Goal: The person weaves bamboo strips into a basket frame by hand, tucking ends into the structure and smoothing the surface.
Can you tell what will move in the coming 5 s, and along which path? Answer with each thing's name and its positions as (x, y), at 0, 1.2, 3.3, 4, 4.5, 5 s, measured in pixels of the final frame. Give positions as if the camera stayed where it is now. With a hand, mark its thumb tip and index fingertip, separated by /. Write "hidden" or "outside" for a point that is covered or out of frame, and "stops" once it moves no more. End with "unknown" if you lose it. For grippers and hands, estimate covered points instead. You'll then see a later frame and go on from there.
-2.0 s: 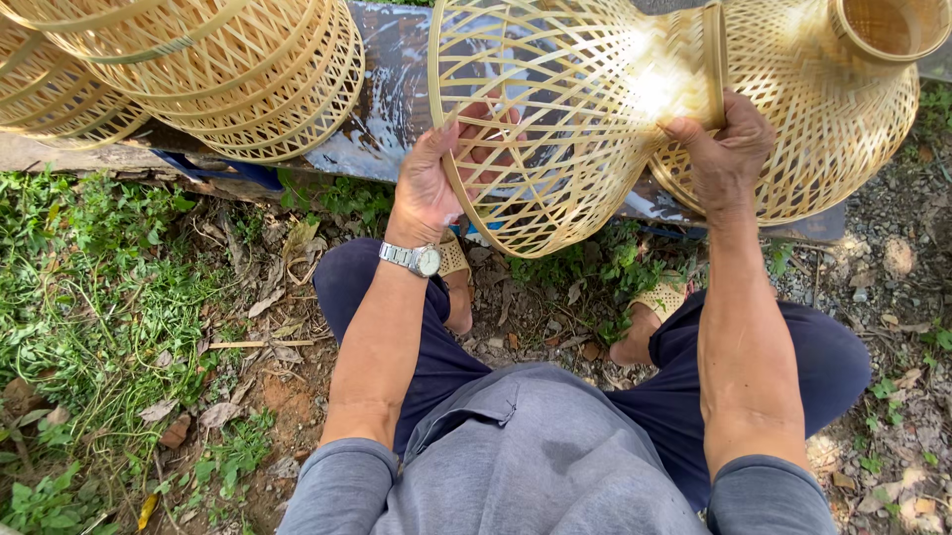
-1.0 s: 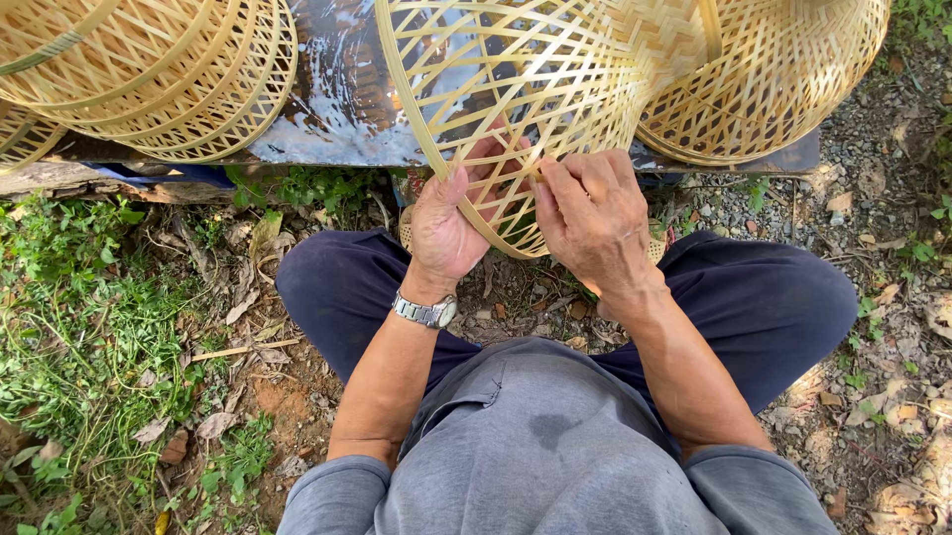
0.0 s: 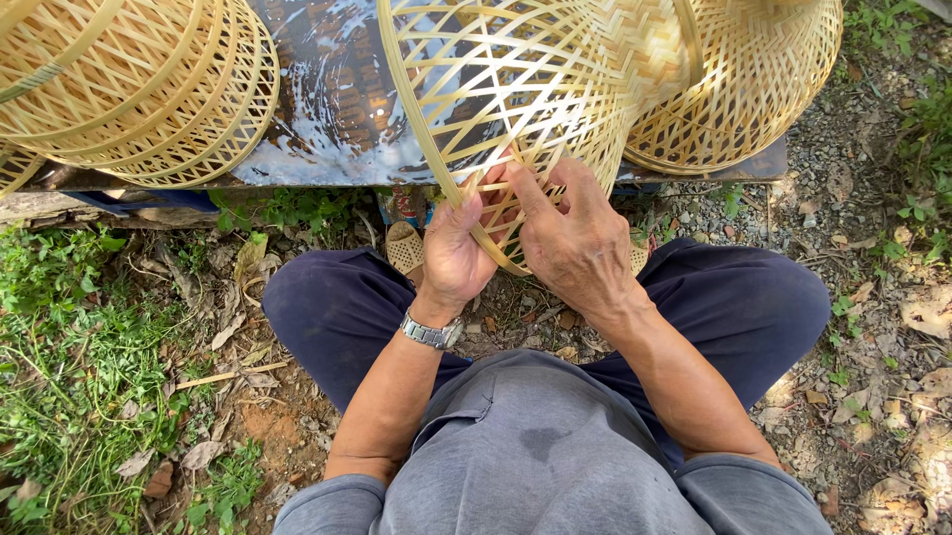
woven bamboo basket with narrow neck: (531, 101) (523, 98) (464, 98) (467, 91) (475, 96) (467, 104)
left hand: (468, 195)/(501, 163) (450, 185)/(485, 154) (389, 188)/(409, 167) (407, 178)/(428, 160) (412, 184)/(432, 150) (396, 180)/(433, 132)

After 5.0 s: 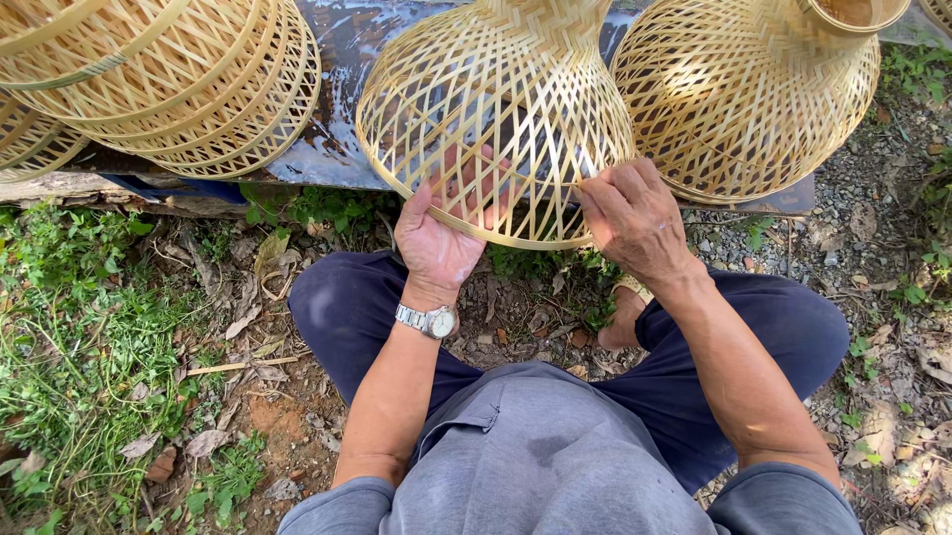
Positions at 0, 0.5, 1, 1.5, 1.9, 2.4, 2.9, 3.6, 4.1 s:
woven bamboo basket with narrow neck: (498, 116) (501, 117) (501, 115) (500, 108) (488, 105) (463, 104) (457, 107) (460, 115) (462, 118)
left hand: (424, 185)/(462, 141) (434, 189)/(464, 153) (435, 192)/(465, 152) (429, 188)/(457, 147) (408, 176)/(438, 134) (365, 171)/(414, 120) (359, 173)/(405, 120) (405, 192)/(465, 152) (423, 204)/(469, 166)
right hand: (583, 198)/(586, 190) (589, 205)/(592, 193) (587, 202)/(591, 190) (590, 203)/(596, 183) (610, 166)/(619, 142) (548, 206)/(560, 174) (537, 194)/(536, 175) (533, 205)/(511, 182) (536, 200)/(527, 184)

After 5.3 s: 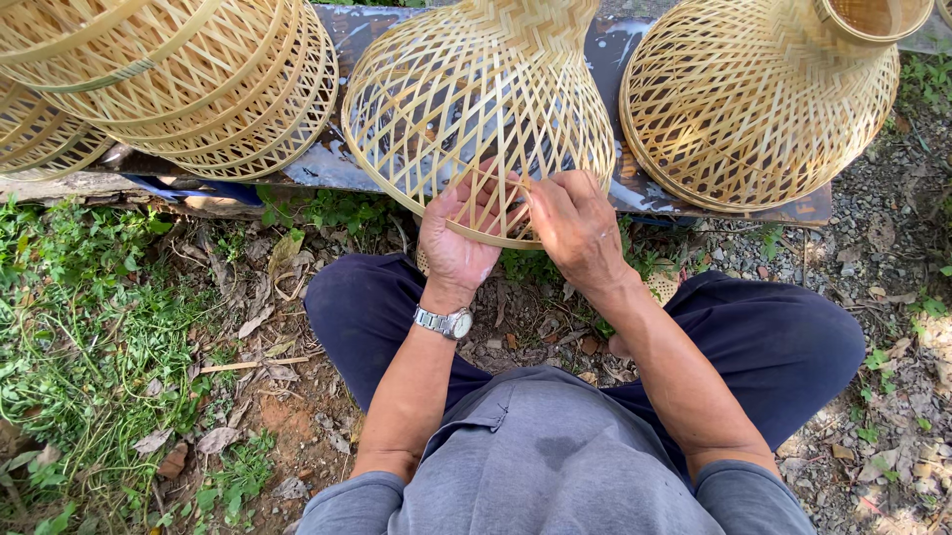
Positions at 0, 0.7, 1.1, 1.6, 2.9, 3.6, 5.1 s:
woven bamboo basket with narrow neck: (482, 113) (478, 115) (476, 113) (465, 117) (460, 114) (448, 112) (443, 112)
left hand: (445, 189)/(490, 160) (450, 212)/(486, 164) (476, 210)/(470, 163) (461, 198)/(452, 169) (438, 187)/(431, 158) (405, 182)/(393, 155) (371, 177)/(364, 152)
right hand: (534, 206)/(528, 185) (528, 198)/(535, 187) (513, 198)/(521, 188) (529, 207)/(529, 192) (534, 211)/(535, 189) (498, 260)/(524, 180) (512, 247)/(537, 173)

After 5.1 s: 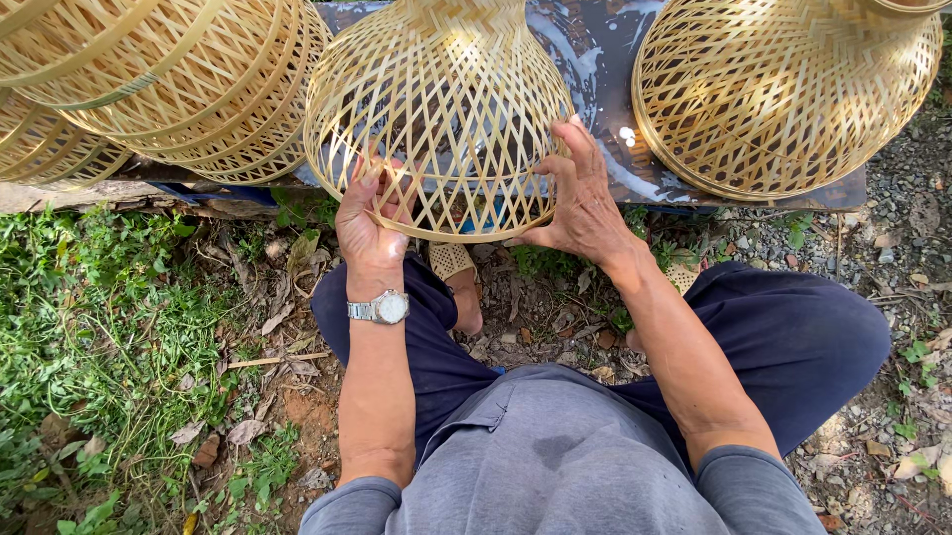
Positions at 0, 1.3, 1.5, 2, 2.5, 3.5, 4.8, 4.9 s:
woven bamboo basket with narrow neck: (443, 107) (463, 90) (455, 92) (422, 88) (416, 91) (442, 75) (491, 79) (478, 75)
left hand: (374, 175)/(367, 150) (446, 201)/(452, 139) (421, 180)/(434, 129) (348, 151)/(375, 108) (336, 154)/(363, 113) (454, 174)/(439, 151) (413, 150)/(394, 118) (402, 146)/(387, 117)
right hand: (517, 241)/(541, 166) (497, 243)/(555, 177) (475, 243)/(540, 173) (488, 242)/(532, 158) (479, 242)/(518, 155) (467, 221)/(524, 151) (530, 175)/(545, 134) (541, 177)/(560, 139)

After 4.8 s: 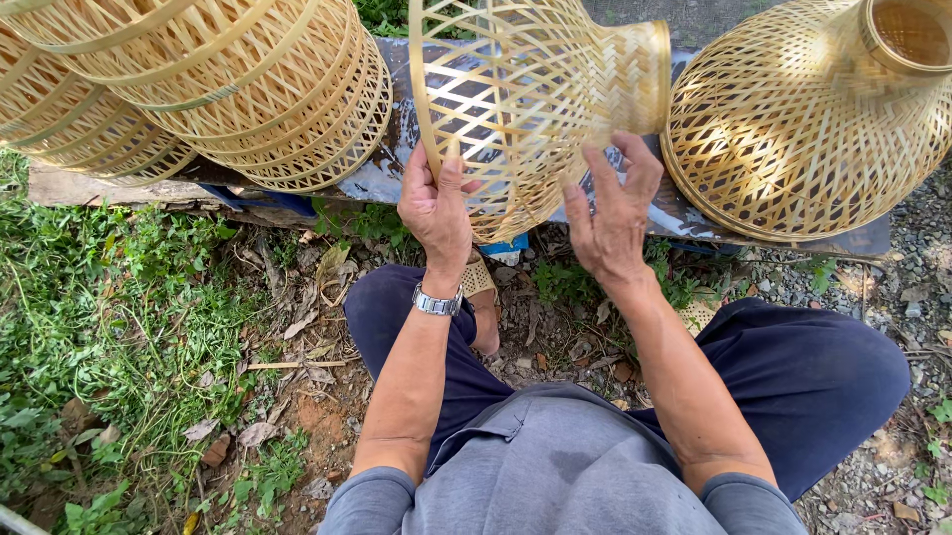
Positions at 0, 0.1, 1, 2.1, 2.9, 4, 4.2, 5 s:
woven bamboo basket with narrow neck: (528, 97) (516, 93) (522, 96) (521, 94) (510, 82) (493, 77) (495, 78) (485, 85)
left hand: (450, 158)/(435, 129) (441, 154)/(428, 127) (449, 150)/(445, 131) (470, 147)/(433, 98) (454, 138)/(451, 113) (434, 133)/(438, 112) (437, 133)/(439, 113) (426, 137)/(432, 113)
right hand: (558, 188)/(575, 150) (569, 191)/(589, 156) (515, 170)/(516, 153) (512, 184)/(530, 166) (512, 180)/(521, 146) (504, 153)/(511, 130) (506, 148)/(513, 131) (491, 169)/(516, 137)

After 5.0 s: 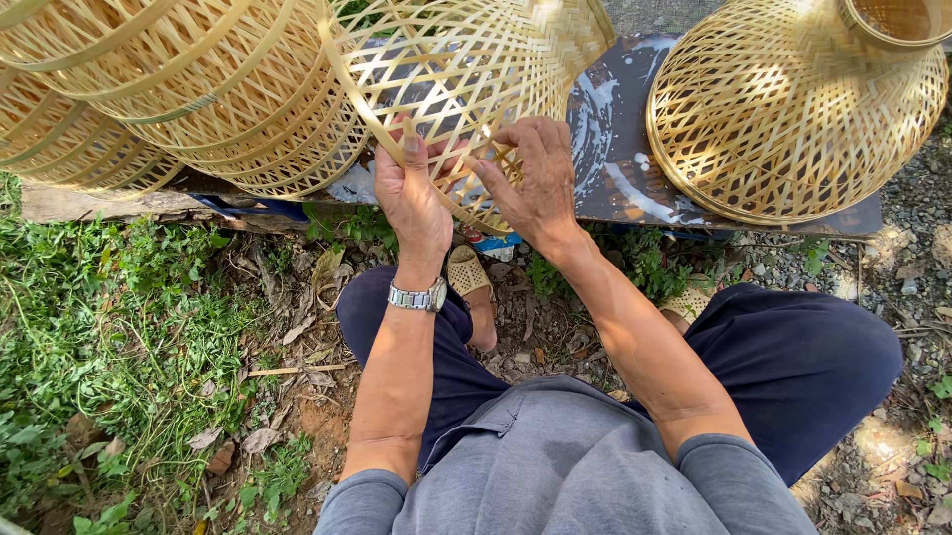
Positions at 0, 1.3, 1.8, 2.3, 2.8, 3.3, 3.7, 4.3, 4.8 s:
woven bamboo basket with narrow neck: (464, 82) (463, 98) (469, 102) (473, 101) (473, 104) (481, 104) (466, 115) (495, 108) (494, 104)
left hand: (406, 138)/(412, 112) (381, 131)/(389, 99) (422, 171)/(452, 135) (410, 163)/(441, 136) (407, 147)/(445, 109) (406, 143)/(452, 109) (390, 140)/(428, 96) (406, 144)/(470, 116) (416, 135)/(481, 101)
right hand: (475, 167)/(499, 133) (514, 208)/(540, 166) (481, 186)/(501, 146) (466, 196)/(486, 156) (502, 185)/(524, 141) (483, 196)/(502, 155) (513, 187)/(537, 139) (479, 174)/(485, 137) (516, 146)/(532, 152)

